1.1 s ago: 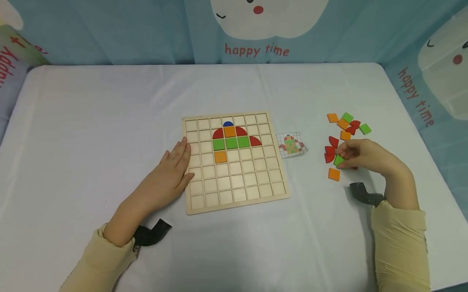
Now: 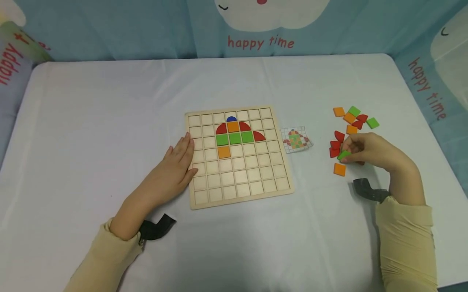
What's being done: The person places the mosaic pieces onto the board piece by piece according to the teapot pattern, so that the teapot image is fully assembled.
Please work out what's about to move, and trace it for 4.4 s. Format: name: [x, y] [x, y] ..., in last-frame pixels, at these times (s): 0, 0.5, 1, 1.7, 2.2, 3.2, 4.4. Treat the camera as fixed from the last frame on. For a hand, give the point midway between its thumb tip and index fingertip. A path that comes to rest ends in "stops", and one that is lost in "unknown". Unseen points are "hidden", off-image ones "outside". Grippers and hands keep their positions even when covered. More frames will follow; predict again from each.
green square tile: [343, 155] [344, 147] [335, 146] [330, 147] [297, 140] [241, 146] [237, 150]
right hand: [341, 158] [340, 152] [334, 147] [331, 147] [295, 138] [237, 144] [238, 144]

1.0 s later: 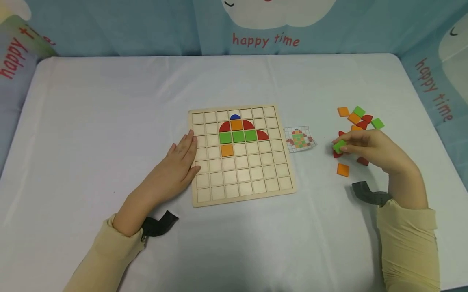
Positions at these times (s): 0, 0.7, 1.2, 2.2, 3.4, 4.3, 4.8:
green square tile: [339, 146] [334, 147] [300, 140] [244, 145] [241, 148] stops
right hand: [337, 147] [334, 147] [299, 138] [240, 143] [241, 143] [319, 148] [343, 168]

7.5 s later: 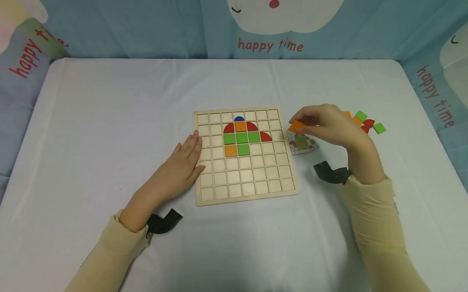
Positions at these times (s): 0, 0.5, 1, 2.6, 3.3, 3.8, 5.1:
orange square tile: [296, 127] [280, 132] [276, 135] [258, 148] stops
right hand: [291, 128] [276, 133] [273, 135] [256, 146] [259, 143] [288, 124] [335, 129]

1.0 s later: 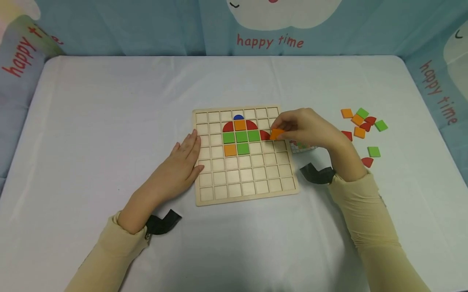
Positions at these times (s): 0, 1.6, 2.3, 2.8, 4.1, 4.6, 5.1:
orange square tile: [276, 134] [258, 147] stops
right hand: [273, 134] [255, 146] [259, 142] [288, 123] [336, 128] [334, 131] [333, 133]

